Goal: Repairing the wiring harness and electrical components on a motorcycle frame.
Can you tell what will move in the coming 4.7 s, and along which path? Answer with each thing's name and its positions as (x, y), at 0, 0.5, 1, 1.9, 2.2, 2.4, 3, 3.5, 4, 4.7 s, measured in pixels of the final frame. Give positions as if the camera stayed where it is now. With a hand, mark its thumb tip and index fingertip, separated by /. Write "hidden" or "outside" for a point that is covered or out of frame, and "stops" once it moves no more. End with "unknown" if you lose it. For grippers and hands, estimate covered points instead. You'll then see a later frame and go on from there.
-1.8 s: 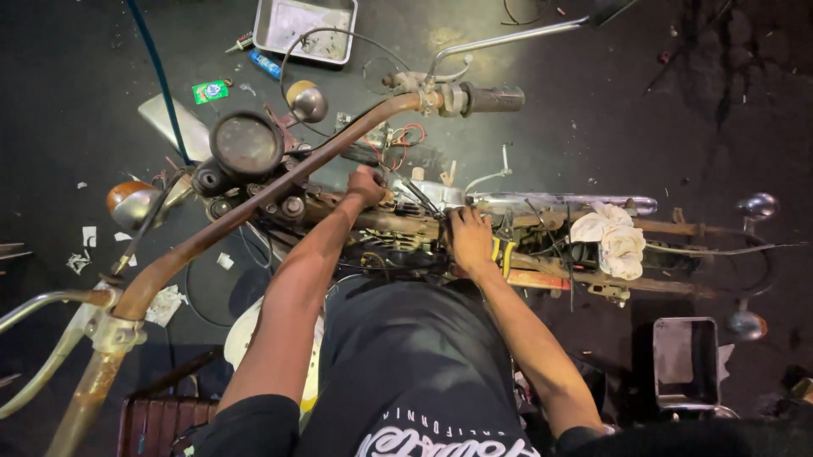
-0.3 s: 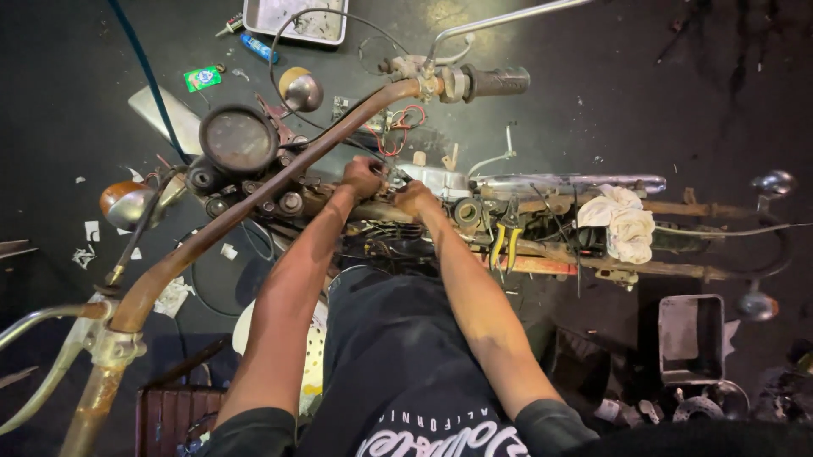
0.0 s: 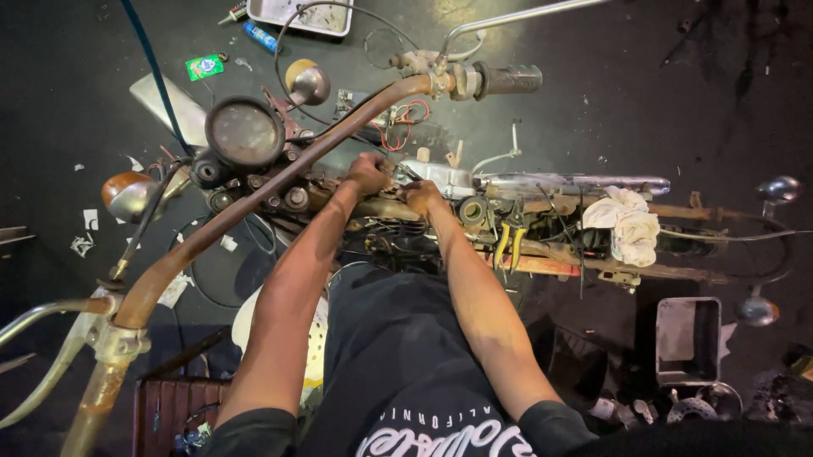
black-sleeved wiring harness: (408, 174) (410, 172) (416, 175) (425, 170) (425, 170) (425, 170) (418, 179) (417, 177) (408, 176) (407, 174)
left hand: (391, 181)/(394, 169) (395, 179)/(398, 168) (397, 183)/(399, 171) (399, 175)/(408, 172) (401, 179)/(408, 174) (404, 178)/(410, 174) (410, 182)/(416, 177) (406, 176)/(412, 175) (401, 187)/(404, 183) (373, 179)/(369, 176)
right hand: (405, 200)/(403, 200) (400, 197)/(400, 192) (403, 198)/(405, 189) (415, 179)/(417, 171) (413, 180)/(416, 172) (412, 180)/(414, 173) (407, 181)/(407, 174) (420, 175)/(422, 170) (405, 196)/(402, 188) (404, 200)/(399, 197)

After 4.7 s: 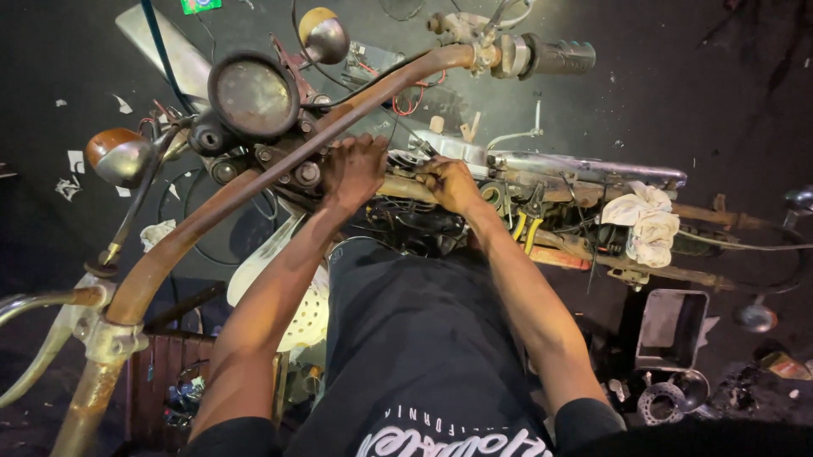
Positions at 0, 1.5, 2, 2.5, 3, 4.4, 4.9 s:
left hand: (386, 154)/(382, 150) (389, 142)/(380, 140) stops

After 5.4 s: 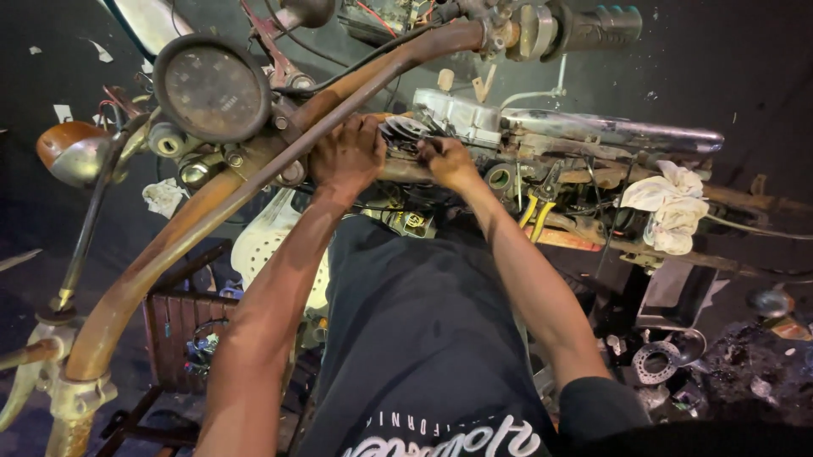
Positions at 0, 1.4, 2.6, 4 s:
left hand: (380, 132)/(374, 126) (379, 141)/(370, 139) (376, 141)/(373, 131) (412, 162)/(395, 150)

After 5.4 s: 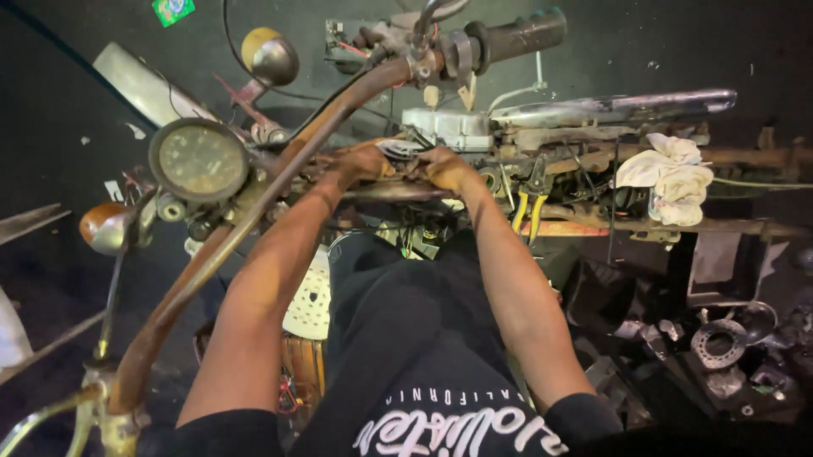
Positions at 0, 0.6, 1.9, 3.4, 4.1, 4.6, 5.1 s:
black-sleeved wiring harness: (418, 142) (416, 132) (418, 128) (423, 135) (418, 127) stops
left hand: (397, 169)/(403, 160) (381, 151)/(379, 157) (384, 141)/(384, 151) (384, 145)/(384, 155) (381, 138)/(385, 148) (382, 137)/(382, 149) (385, 151)/(378, 152)
right hand: (412, 172)/(407, 171) (408, 163)/(401, 154) (398, 161)/(403, 141) (400, 155)/(399, 151) (403, 160)/(399, 155) stops

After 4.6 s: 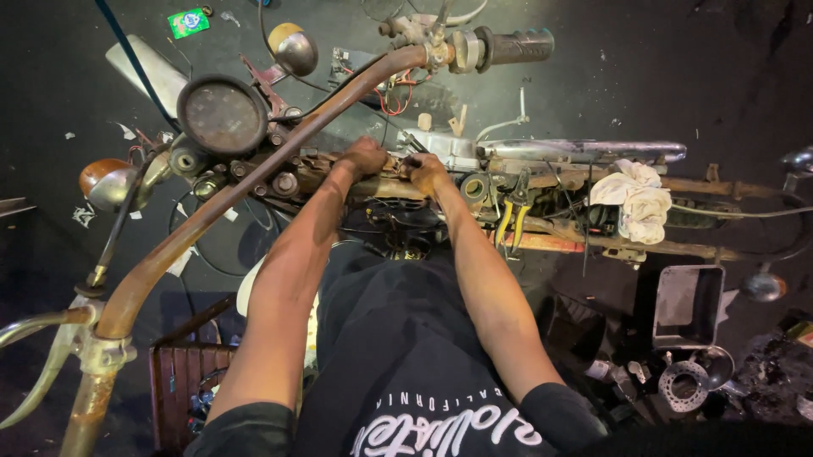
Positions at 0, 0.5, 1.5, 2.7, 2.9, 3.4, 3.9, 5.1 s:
black electrical tape roll: (475, 188) (475, 188) (475, 188) (475, 188) (477, 190) (482, 193) (410, 172) (400, 158)
black-sleeved wiring harness: (415, 145) (409, 145) (412, 168) (424, 152) (433, 164) (434, 168) (402, 168) (392, 164)
left hand: (382, 151)/(381, 162) (385, 163)/(376, 166) (407, 191)/(395, 183) (408, 160)/(405, 153) (403, 154)/(403, 148) (391, 164)/(396, 157) (392, 164)/(392, 157) (398, 169)/(392, 162)
right hand: (398, 172)/(396, 166) (397, 175)/(397, 174) (404, 190)/(413, 183) (424, 152)/(428, 146) (461, 153)/(463, 148) (474, 214)/(484, 201) (417, 185)/(417, 176) (397, 164)/(397, 158)

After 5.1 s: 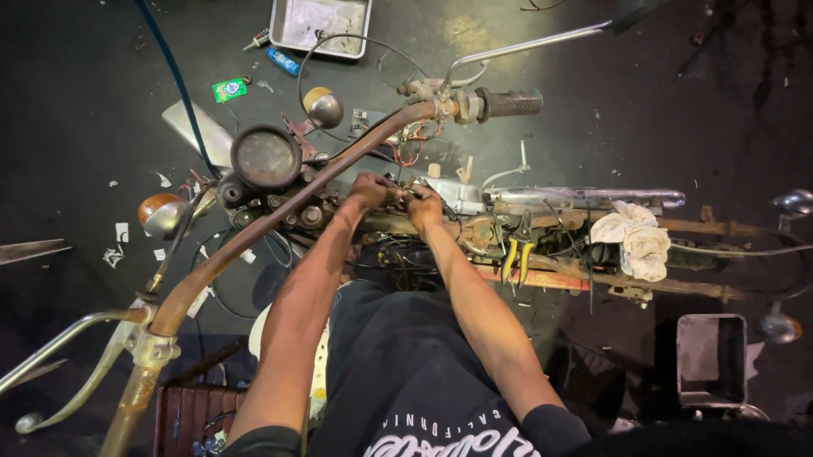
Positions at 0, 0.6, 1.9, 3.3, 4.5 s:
black electrical tape roll: (406, 189) (394, 172) (407, 188) (402, 179) (392, 171)
black-sleeved wiring harness: (399, 194) (396, 191) (401, 196) (416, 193) (410, 184)
left hand: (405, 198)/(399, 193) (394, 186)/(386, 185) (396, 195)/(387, 177) (411, 198)/(386, 161) (393, 181)/(372, 163)

